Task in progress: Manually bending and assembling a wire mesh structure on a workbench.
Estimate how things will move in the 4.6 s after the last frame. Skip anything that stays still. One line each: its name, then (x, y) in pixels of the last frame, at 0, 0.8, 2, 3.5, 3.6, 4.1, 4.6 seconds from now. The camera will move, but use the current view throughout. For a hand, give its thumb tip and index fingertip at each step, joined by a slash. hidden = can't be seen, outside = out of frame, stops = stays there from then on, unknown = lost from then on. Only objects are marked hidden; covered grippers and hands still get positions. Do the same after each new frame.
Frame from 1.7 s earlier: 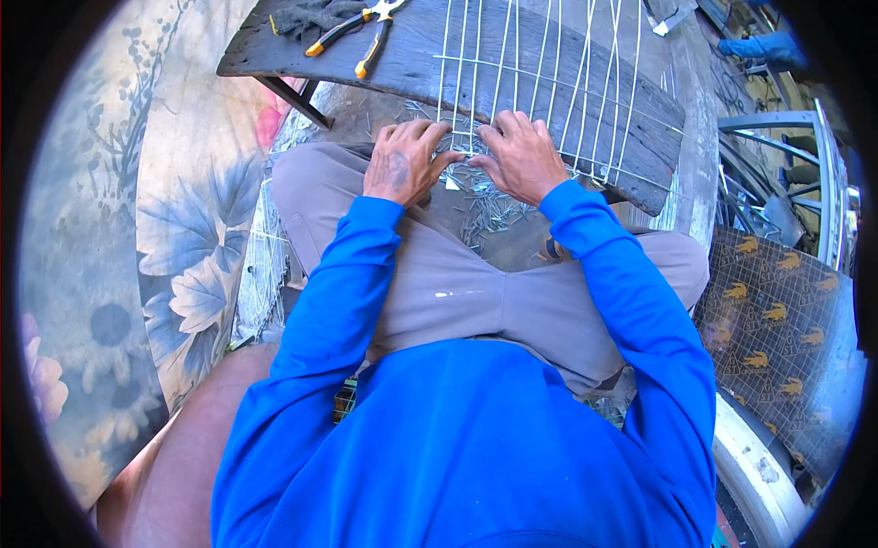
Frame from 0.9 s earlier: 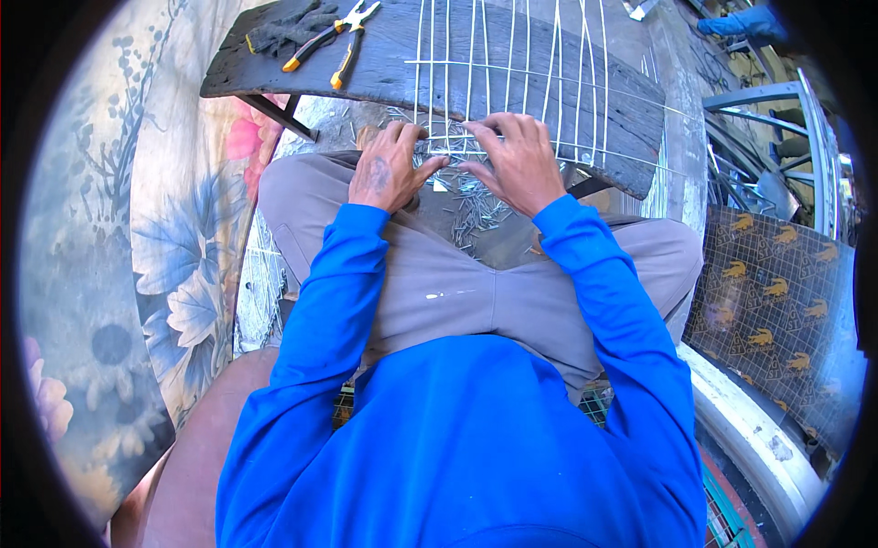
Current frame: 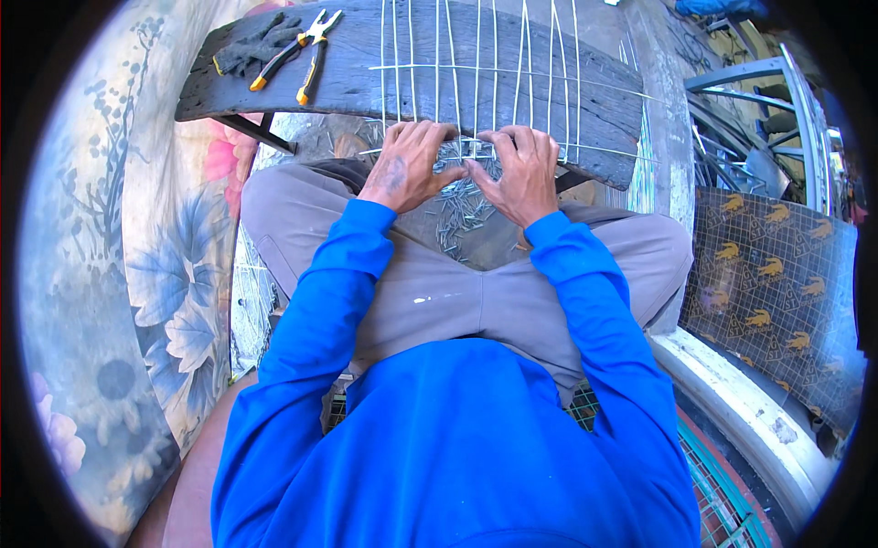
left hand: (460, 168)/(456, 134) (463, 177)/(463, 146) (534, 176)/(527, 150) (515, 140)/(509, 114) (473, 103)/(461, 76) (471, 90)/(466, 67) (466, 90)/(462, 74)
right hand: (473, 163)/(484, 136) (469, 164)/(477, 135) (547, 169)/(544, 147) (572, 172)/(578, 151) (569, 174)/(576, 150) (512, 93)/(518, 76) (506, 88)/(513, 80)

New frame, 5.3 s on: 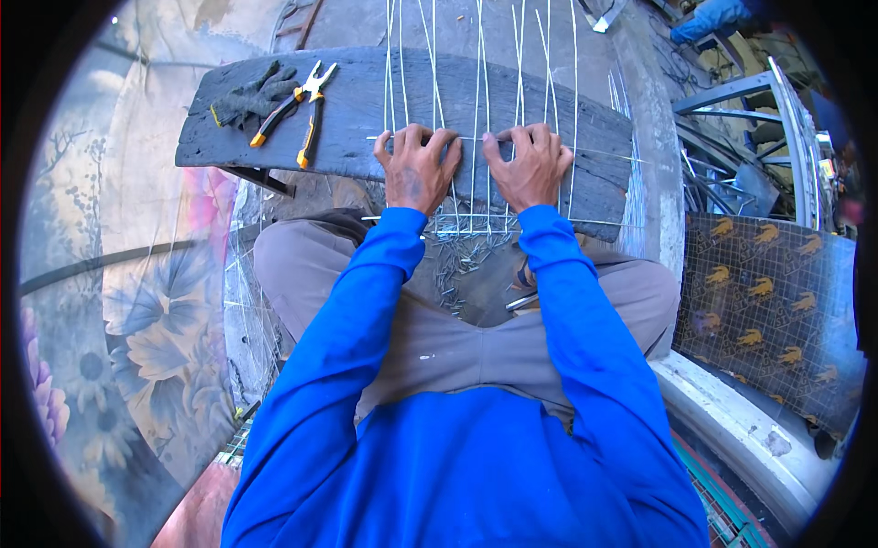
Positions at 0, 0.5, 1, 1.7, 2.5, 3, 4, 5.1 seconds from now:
left hand: (457, 146)/(451, 137) (426, 135)/(423, 116) (386, 145)/(382, 130) (385, 141)/(383, 131) (483, 168)/(466, 125) (490, 167)/(482, 133) (474, 183)/(460, 146) (399, 231)/(427, 154)
right hand: (487, 139)/(507, 141) (498, 134)/(512, 135) (554, 144)/(557, 132) (557, 154)/(562, 144) (557, 154)/(562, 146) (550, 155)/(562, 150) (554, 155)/(567, 159) (444, 178)/(453, 137)

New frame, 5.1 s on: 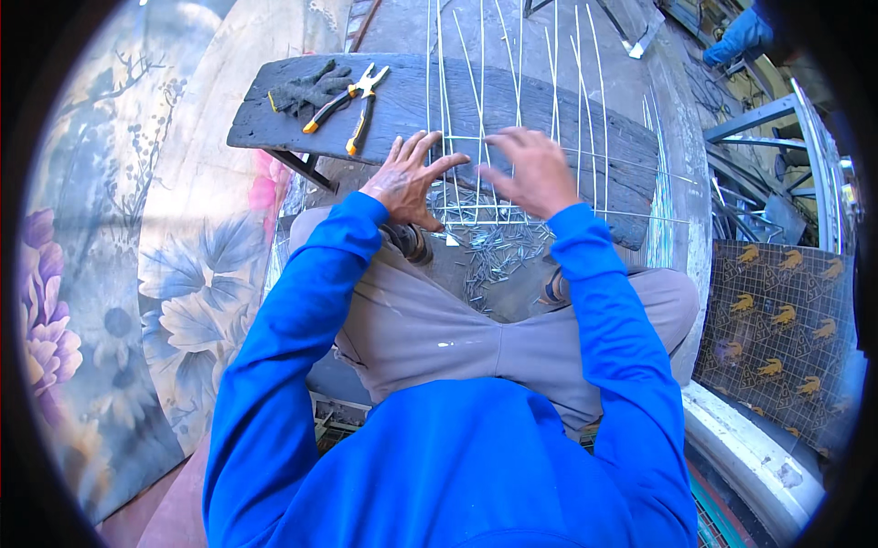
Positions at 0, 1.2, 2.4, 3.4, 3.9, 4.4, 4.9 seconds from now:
left hand: (433, 227)/(465, 156) (446, 228)/(455, 157) (497, 250)/(521, 168) (550, 240)/(568, 167) (492, 243)/(525, 157) (481, 228)/(524, 157) (486, 223)/(513, 150)
right hand: (479, 177)/(489, 142) (492, 229)/(455, 141) (582, 205)/(599, 140) (572, 233)/(568, 151) (575, 237)/(567, 153) (578, 237)/(569, 156) (581, 236)/(570, 165)

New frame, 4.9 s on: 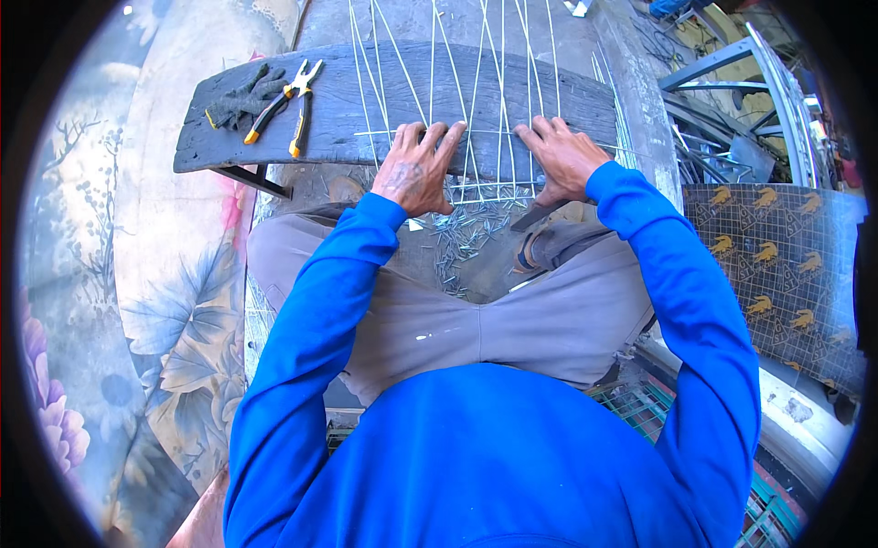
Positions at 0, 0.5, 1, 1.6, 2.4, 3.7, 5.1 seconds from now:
left hand: (444, 202)/(461, 124) (446, 202)/(455, 135) (447, 204)/(454, 133) (444, 215)/(451, 132) (527, 213)/(530, 137) (490, 142)/(482, 111) (486, 118)/(485, 104)
right hand: (544, 201)/(523, 130) (542, 200)/(521, 134) (539, 200)/(517, 131) (546, 205)/(551, 120) (544, 204)/(543, 136) stops

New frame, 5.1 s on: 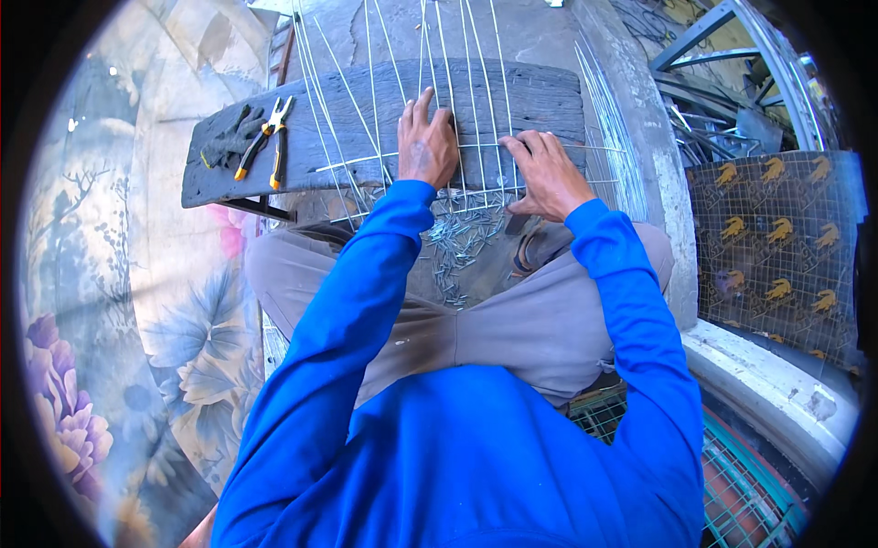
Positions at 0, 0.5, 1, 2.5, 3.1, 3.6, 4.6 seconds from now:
left hand: (450, 126)/(449, 112) (452, 129)/(457, 112) (412, 127)/(412, 113) (403, 119)/(399, 113) (409, 126)/(405, 119) (421, 119)/(418, 111) (434, 192)/(411, 159)

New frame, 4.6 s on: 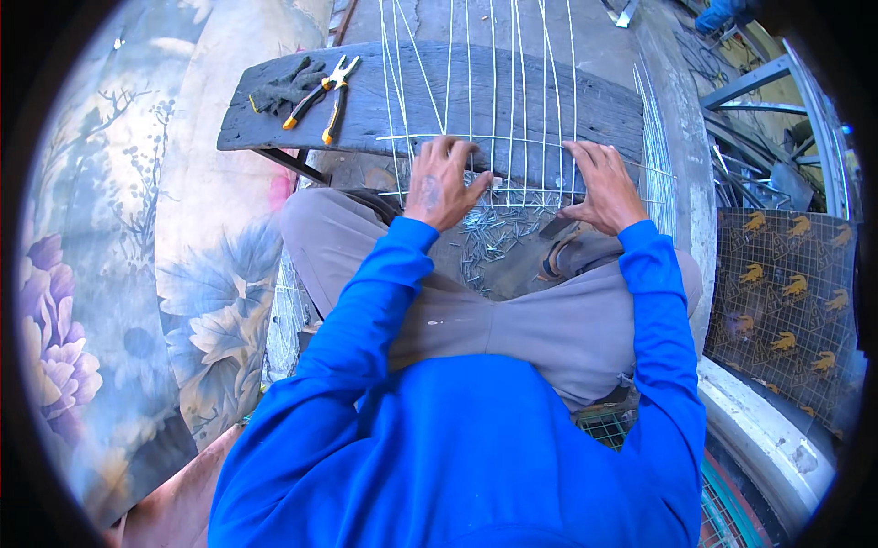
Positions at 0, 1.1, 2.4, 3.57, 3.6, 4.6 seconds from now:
left hand: (488, 181)/(472, 144) (468, 220)/(487, 132) (477, 220)/(425, 152) (470, 208)/(439, 155) (470, 207)/(439, 155) (458, 216)/(441, 163)

